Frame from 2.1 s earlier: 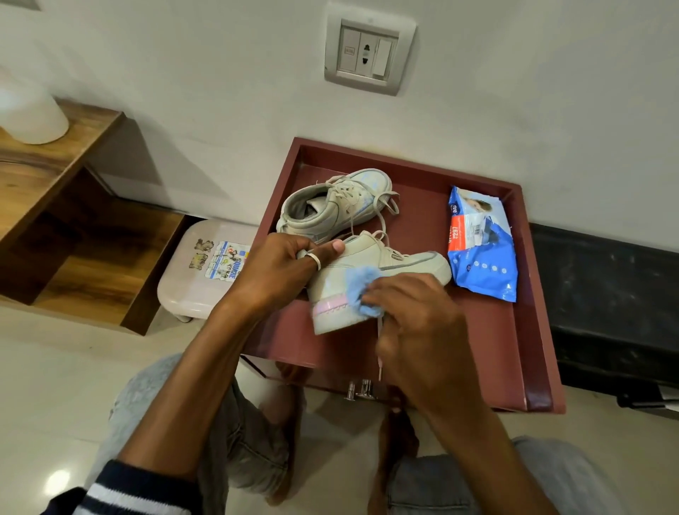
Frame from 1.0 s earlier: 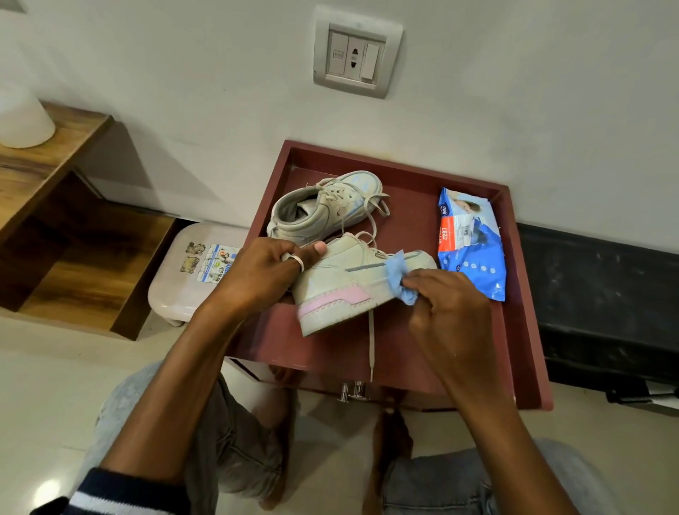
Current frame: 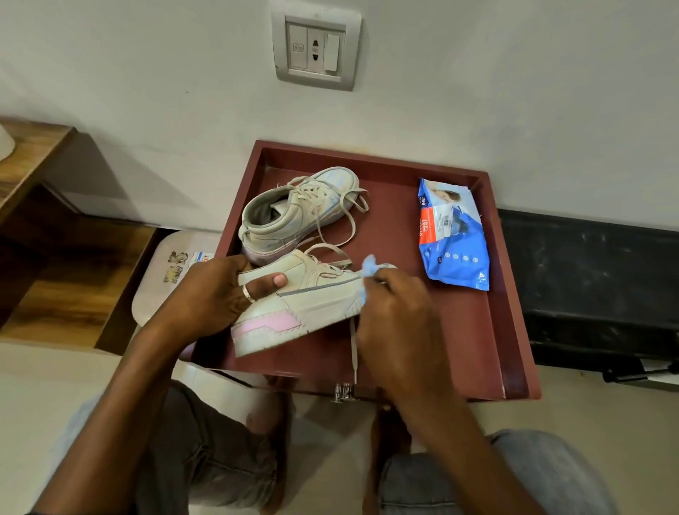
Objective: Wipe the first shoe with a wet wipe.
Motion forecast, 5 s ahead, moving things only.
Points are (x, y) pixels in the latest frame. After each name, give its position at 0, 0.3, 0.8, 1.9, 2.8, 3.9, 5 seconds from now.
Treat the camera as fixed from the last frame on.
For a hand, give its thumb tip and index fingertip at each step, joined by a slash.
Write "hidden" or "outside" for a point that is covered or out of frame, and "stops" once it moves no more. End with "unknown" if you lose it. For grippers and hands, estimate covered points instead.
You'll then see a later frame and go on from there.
white sneaker with pink heel: (308, 297) (310, 300) (309, 298) (321, 311) (325, 309) (316, 301) (318, 294)
light blue wet wipe: (369, 272) (356, 283) (362, 279) (379, 301) (408, 293) (387, 288) (405, 276)
left hand: (289, 271)/(255, 292) (287, 270)/(269, 284) (287, 275)/(278, 286) (300, 290)/(281, 285) (302, 288)/(285, 279) (296, 273)/(270, 292) (299, 262)/(283, 284)
right hand: (377, 294)/(373, 271) (363, 307)/(354, 296) (376, 295)/(361, 280) (400, 307)/(387, 311) (416, 294)/(405, 294) (397, 317)/(384, 290) (408, 293)/(404, 281)

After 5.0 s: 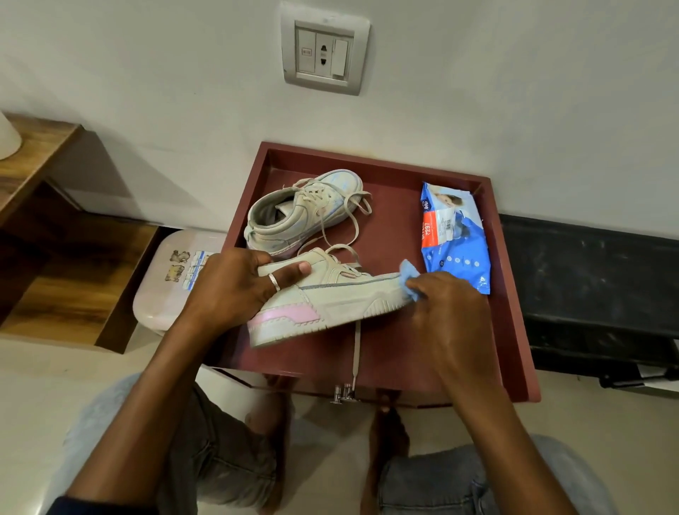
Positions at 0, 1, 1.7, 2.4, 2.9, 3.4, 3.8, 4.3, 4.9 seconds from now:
white sneaker with pink heel: (324, 294) (321, 297) (330, 293) (369, 310) (370, 305) (378, 293) (397, 295) (399, 293) (390, 297)
light blue wet wipe: (408, 278) (366, 281) (400, 276) (407, 275) (399, 259) (414, 262) hidden hidden hidden
left hand: (306, 262)/(288, 284) (312, 263)/(292, 283) (315, 246)/(280, 280) (372, 296)/(373, 280) (389, 273)/(362, 295) (383, 245)/(349, 286) (391, 240)/(394, 244) (318, 360)/(306, 287) (279, 300)/(285, 267)
right hand: (411, 295)/(408, 283) (386, 323)/(368, 285) (418, 286)/(409, 269) (410, 278)/(396, 259) (401, 334)/(389, 285) (440, 305)/(436, 273) (404, 295)/(435, 241) (473, 273)/(459, 262) (462, 269)/(446, 266)

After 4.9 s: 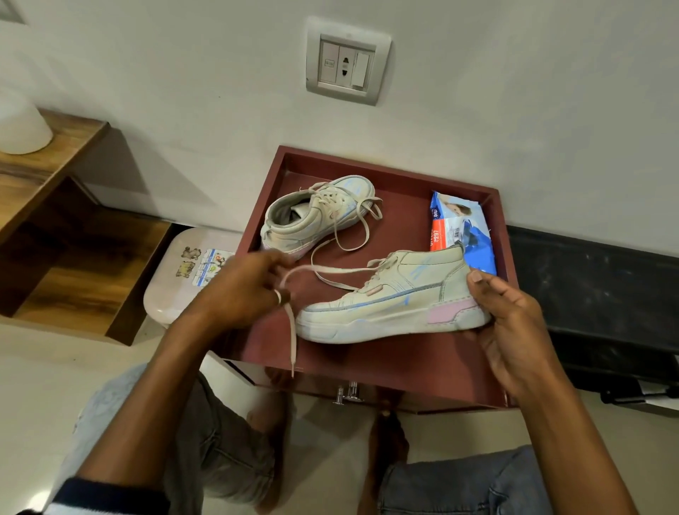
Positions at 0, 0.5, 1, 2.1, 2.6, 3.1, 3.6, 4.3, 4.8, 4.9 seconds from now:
white sneaker with pink heel: (400, 298) (387, 303) (344, 316) (363, 304) (363, 306) (373, 314) (361, 308) (352, 311) (354, 310) (349, 314)
light blue wet wipe: hidden hidden hidden (280, 293) (282, 299) (289, 299) (282, 300) (368, 295) (320, 304) (361, 294)
left hand: (292, 297)/(298, 266) (315, 364)/(311, 317) (290, 376)/(279, 324) (289, 324)/(307, 263) (286, 329)/(308, 269) (292, 331)/(308, 300) (292, 326)/(294, 312) (315, 346)/(306, 305) (304, 358)/(297, 313) (306, 355)/(301, 314)
right hand: (471, 274)/(455, 271) (456, 281)/(440, 270) (416, 294)/(404, 284) (293, 336)/(276, 304) (302, 340)/(288, 308) (302, 331)/(291, 308) (300, 345)/(282, 311) (387, 320)/(373, 303) (348, 341)/(324, 320) (388, 323)/(369, 304)

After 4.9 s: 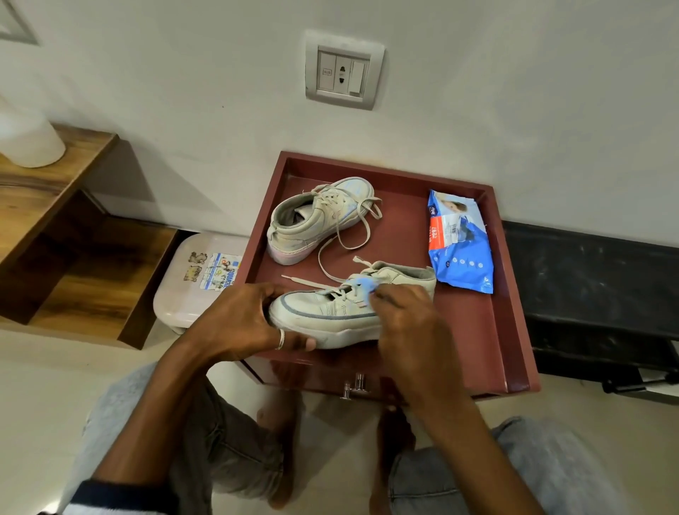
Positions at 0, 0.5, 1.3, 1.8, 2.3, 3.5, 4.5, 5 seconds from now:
white sneaker with pink heel: (354, 306) (348, 311) (348, 312) (348, 309) (347, 306) (362, 295) (349, 291) (354, 291)
light blue wet wipe: (365, 288) (362, 289) (355, 294) (374, 277) (390, 271) (339, 291) (348, 279) (395, 267)
left hand: (315, 345)/(309, 308) (326, 364)/(308, 305) (346, 343)/(335, 315) (347, 336)/(337, 316) (347, 333)/(335, 320) (333, 342)/(346, 309) (330, 339)/(341, 297) (335, 339)/(345, 293)
right hand: (391, 313)/(373, 297) (373, 323)/(357, 311) (372, 323)/(358, 304) (393, 301)/(384, 285) (405, 304)/(390, 283) (343, 330)/(333, 311) (363, 314)/(352, 290) (405, 292)/(391, 270)

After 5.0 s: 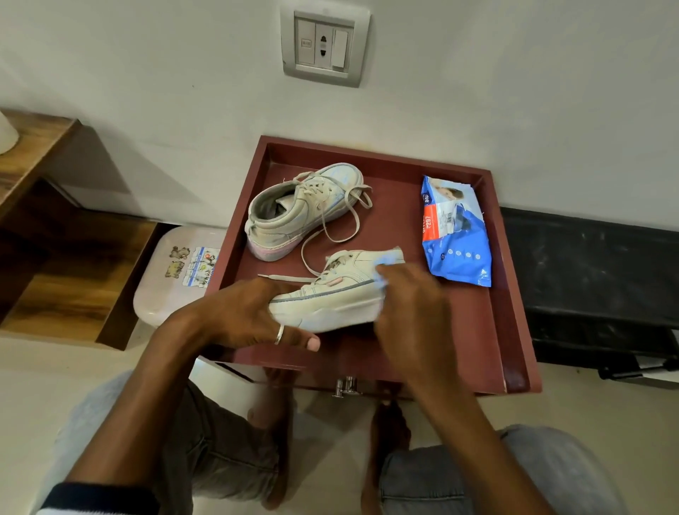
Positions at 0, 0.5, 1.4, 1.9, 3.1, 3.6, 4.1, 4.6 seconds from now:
light blue wet wipe: (385, 263) (410, 258) (415, 267) hidden (394, 262) (397, 276) (316, 281) (347, 285)
left hand: (318, 347)/(331, 293) (312, 358)/(331, 303) (314, 359)/(328, 309) (313, 358)/(329, 303) (318, 342)/(327, 305) (303, 344)/(318, 273) (295, 344)/(304, 308) (304, 347)/(321, 292)
right hand: (396, 291)/(380, 266) (420, 282)/(411, 265) (422, 287)/(416, 262) (384, 272)/(405, 264) (329, 314)/(378, 265) (408, 323)/(390, 282) (325, 325)/(309, 298) (364, 321)/(348, 298)

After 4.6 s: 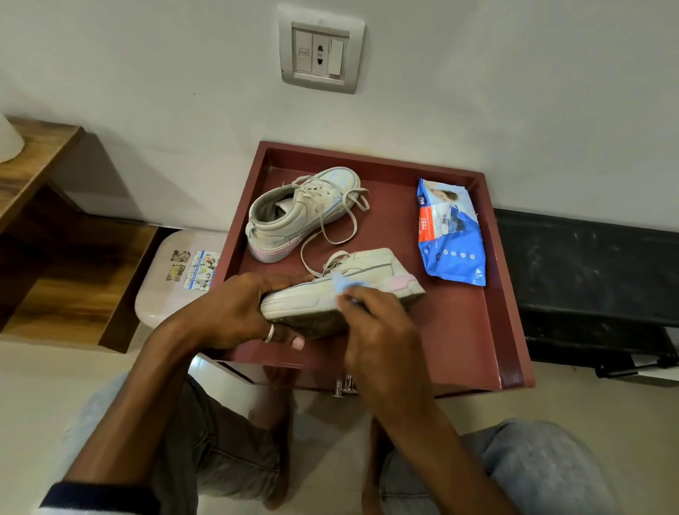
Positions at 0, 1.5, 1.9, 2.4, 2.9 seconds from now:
light blue wet wipe: (345, 285) (392, 293) (333, 306) (411, 284) (391, 271)
left hand: (304, 344)/(320, 291) (325, 328)/(337, 296) (326, 325)/(319, 322) (327, 325)/(327, 317) (326, 325)/(326, 319)
right hand: (362, 319)/(346, 297) (403, 308)/(394, 282) (344, 309)/(334, 301) (417, 288)/(414, 284) (397, 291)/(391, 274)

